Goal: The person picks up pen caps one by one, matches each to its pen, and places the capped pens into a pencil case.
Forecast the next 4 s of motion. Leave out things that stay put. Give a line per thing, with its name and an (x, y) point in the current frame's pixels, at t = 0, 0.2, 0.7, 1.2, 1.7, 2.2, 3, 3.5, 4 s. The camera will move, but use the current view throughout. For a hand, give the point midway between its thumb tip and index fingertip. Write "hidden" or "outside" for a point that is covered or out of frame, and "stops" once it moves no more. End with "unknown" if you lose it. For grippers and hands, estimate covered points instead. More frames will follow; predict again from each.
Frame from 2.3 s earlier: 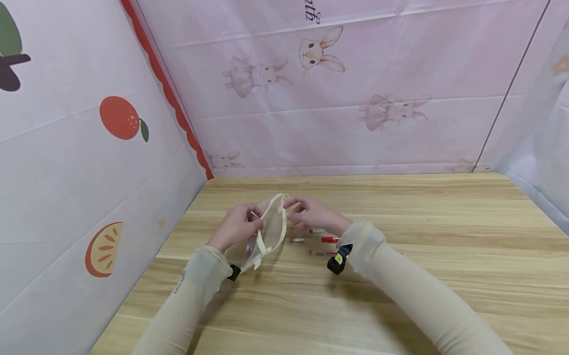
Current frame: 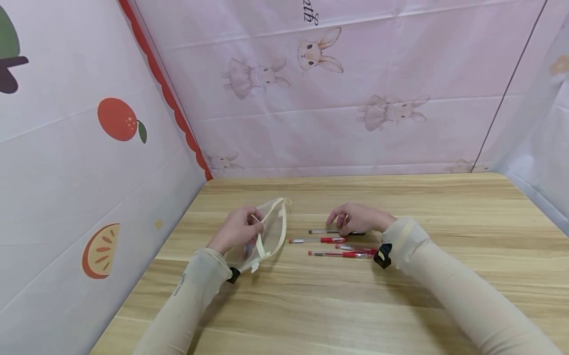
black gel pen: (337, 232) (337, 232) (336, 230) (337, 230) (339, 222) (330, 219) (306, 215) (296, 213) (288, 217)
right hand: (330, 230) (330, 230) (331, 229) (330, 228) (329, 218) (322, 209) (302, 203) (295, 202) (287, 204)

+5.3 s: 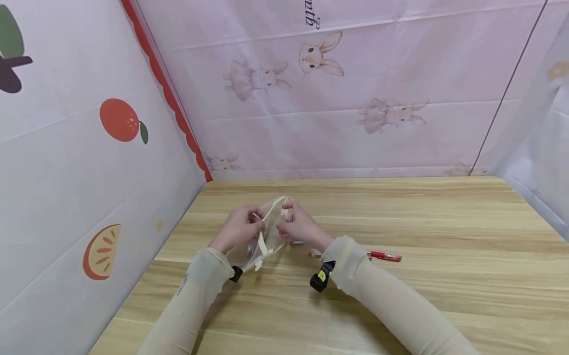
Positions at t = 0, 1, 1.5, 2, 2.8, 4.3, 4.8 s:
red gel pen: (300, 243) (300, 243) (300, 243) (300, 243) (300, 243) (317, 239) (323, 231)
right hand: (275, 217) (282, 219) (294, 221) (303, 225) (309, 237) (311, 237) (312, 228)

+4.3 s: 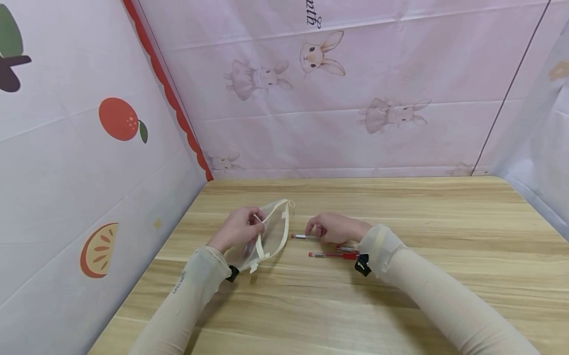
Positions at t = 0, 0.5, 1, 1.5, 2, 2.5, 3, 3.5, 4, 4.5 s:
red gel pen: (317, 239) (322, 231) (324, 226) (323, 222) (319, 221) (313, 220) (301, 218) (293, 218) (286, 222) (273, 231)
right hand: (312, 237) (313, 227) (314, 221) (315, 216) (310, 212) (306, 211) (298, 208) (289, 207) (283, 211) (279, 214)

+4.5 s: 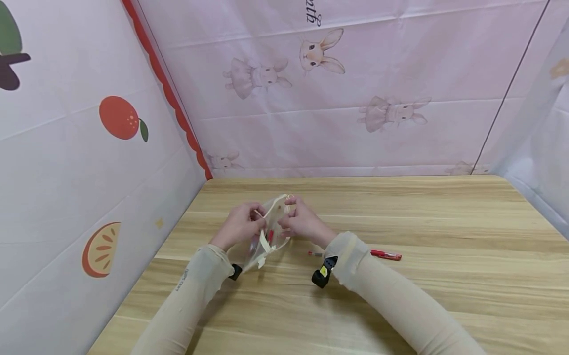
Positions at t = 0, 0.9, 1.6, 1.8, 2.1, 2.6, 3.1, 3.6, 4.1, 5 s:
right hand: (278, 213) (278, 215) (293, 221) (301, 223) (314, 227) (332, 235) (345, 242) (352, 246) stops

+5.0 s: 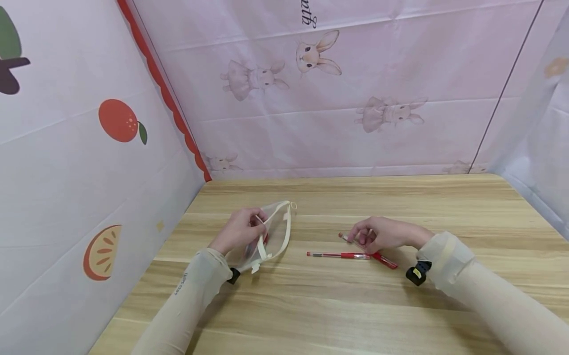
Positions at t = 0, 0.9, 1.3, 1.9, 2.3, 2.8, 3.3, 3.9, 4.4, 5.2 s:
red gel pen: (368, 250) (364, 256) (361, 248) (350, 227) (338, 222) (324, 223) (313, 223) (297, 220) (287, 223) (268, 232)
right hand: (353, 248) (353, 249) (349, 237) (338, 219) (329, 211) (318, 208) (309, 208) (296, 205) (288, 208) (285, 211)

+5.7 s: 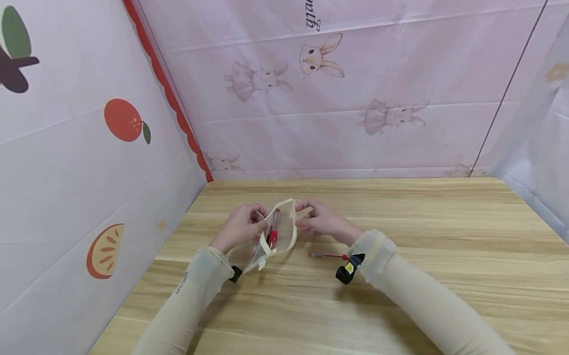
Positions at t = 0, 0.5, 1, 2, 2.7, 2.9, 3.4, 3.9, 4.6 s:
translucent mesh pencil case with cream zipper: (269, 236) (269, 236) (269, 236) (270, 238) (270, 239) (270, 239) (270, 239) (273, 240) (281, 238)
red gel pen: (339, 256) (339, 256) (339, 256) (339, 256) (342, 258) (342, 257) (344, 254) (338, 235) (313, 227)
left hand: (264, 222) (264, 223) (264, 224) (266, 226) (267, 226) (267, 226) (267, 226) (269, 227) (275, 225)
right hand: (292, 217) (300, 226) (318, 235) (330, 252) (332, 257) (333, 257) (332, 253) (326, 227) (301, 223)

